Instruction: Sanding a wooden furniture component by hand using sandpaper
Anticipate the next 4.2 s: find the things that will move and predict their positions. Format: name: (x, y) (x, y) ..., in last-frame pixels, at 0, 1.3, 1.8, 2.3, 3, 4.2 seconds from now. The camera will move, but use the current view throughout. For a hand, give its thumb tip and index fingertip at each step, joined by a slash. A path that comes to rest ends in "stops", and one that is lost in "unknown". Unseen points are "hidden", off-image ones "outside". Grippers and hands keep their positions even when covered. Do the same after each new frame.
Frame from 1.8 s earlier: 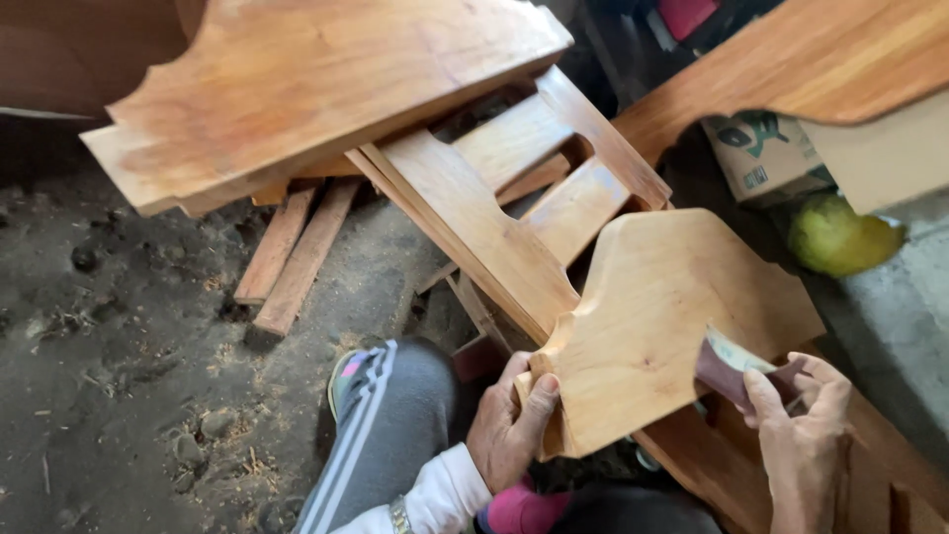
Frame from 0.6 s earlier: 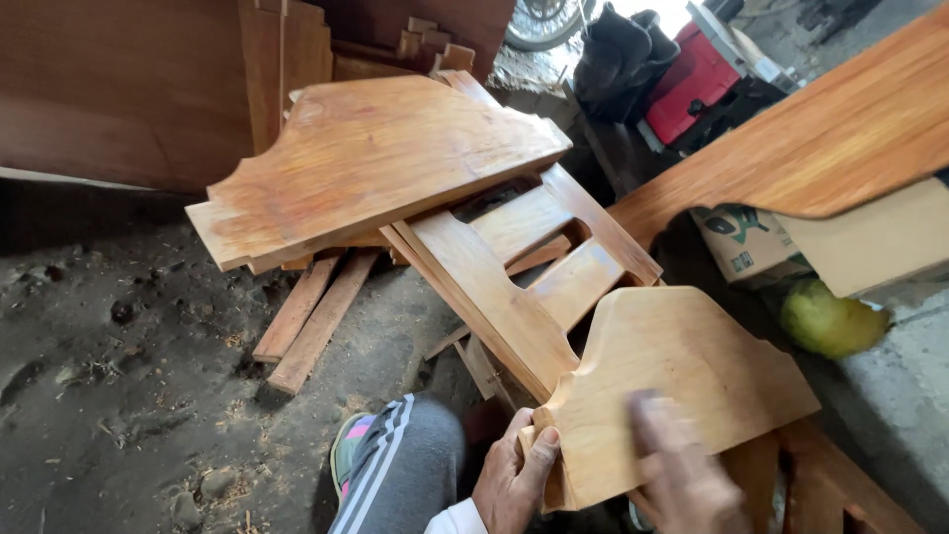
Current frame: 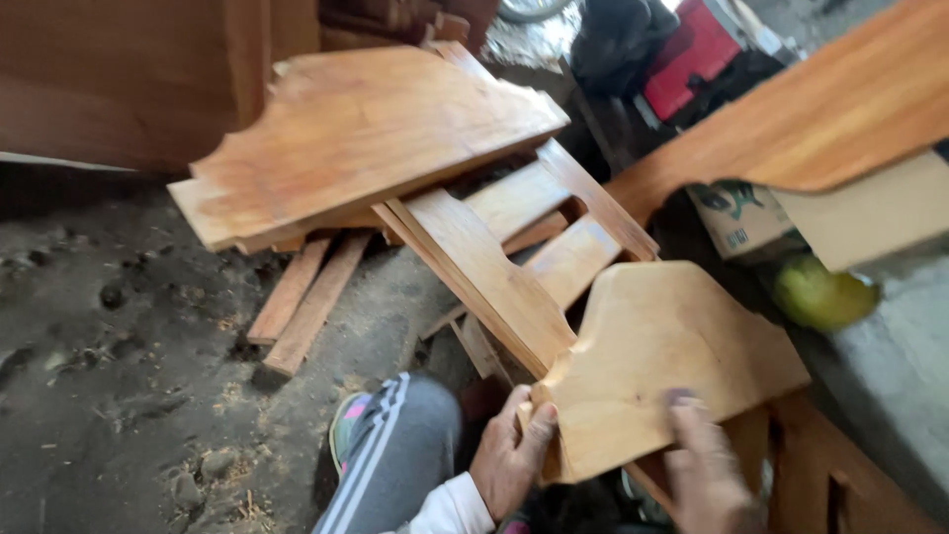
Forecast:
folded maroon sandpaper: (681, 400) (634, 408) (718, 389) (715, 356) (714, 365) (665, 337)
left hand: (551, 409)/(555, 414) (546, 418)/(556, 432) (558, 422)/(578, 407) (553, 421)/(581, 412) (556, 422)/(582, 420) (556, 427)/(574, 419)
right hand: (676, 454)/(672, 411) (628, 484)/(630, 425) (708, 434)/(709, 397) (708, 401)/(705, 361) (709, 377)/(724, 354) (679, 333)/(676, 322)

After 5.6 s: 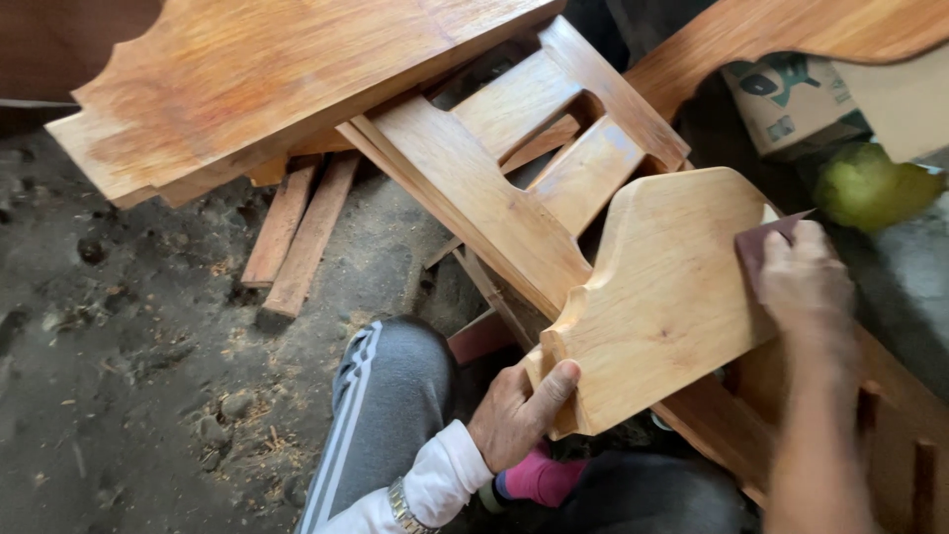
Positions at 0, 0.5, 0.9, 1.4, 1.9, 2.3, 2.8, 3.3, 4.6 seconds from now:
small pale wooden panel with curved edge: (679, 291) (694, 282) (684, 284) (688, 284) (691, 283) (694, 281) (700, 283) (711, 279) (712, 283)
folded maroon sandpaper: (765, 245) (624, 261) (660, 256) (715, 255) (734, 248) (640, 264) (608, 316) (569, 325) (589, 307)
left hand: (572, 365)/(593, 349) (559, 353)/(584, 335) (558, 350)/(581, 326) (561, 351)/(583, 320) (558, 353)/(586, 333) (555, 349)/(583, 327) (556, 348)/(582, 320) (563, 353)/(584, 324) (568, 355)/(580, 330)
right hand: (776, 238)/(783, 242) (626, 240)/(653, 262) (655, 236)/(678, 266) (728, 215)/(733, 253) (740, 215)/(745, 250) (644, 241)/(664, 256) (619, 289)/(644, 301) (586, 296)/(612, 320) (597, 283)/(622, 295)

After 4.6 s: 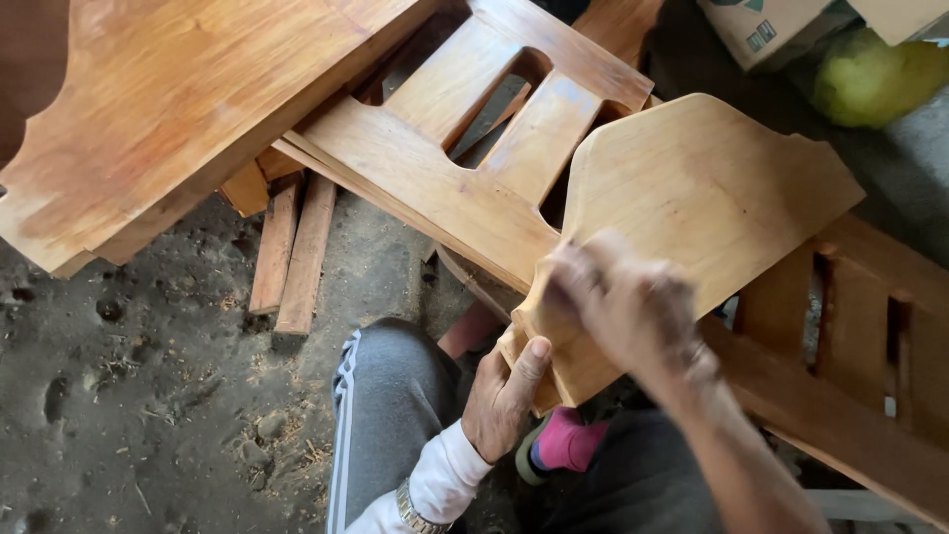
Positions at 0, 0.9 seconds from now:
folded maroon sandpaper: (566, 282) (726, 255)
left hand: (541, 340)/(559, 308) (563, 359)/(570, 317)
right hand: (568, 256)/(599, 262) (731, 226)/(749, 262)

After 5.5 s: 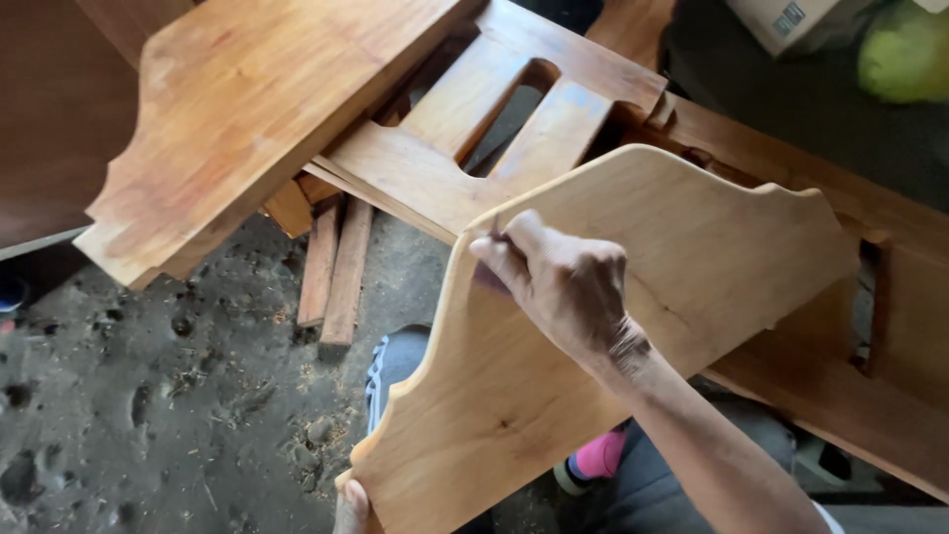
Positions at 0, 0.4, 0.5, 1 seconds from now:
folded maroon sandpaper: (492, 264) (691, 171) (604, 199) (740, 168)
right hand: (497, 234)/(525, 244) (696, 130)/(718, 159) (605, 164)/(636, 206) (739, 118)/(759, 160)

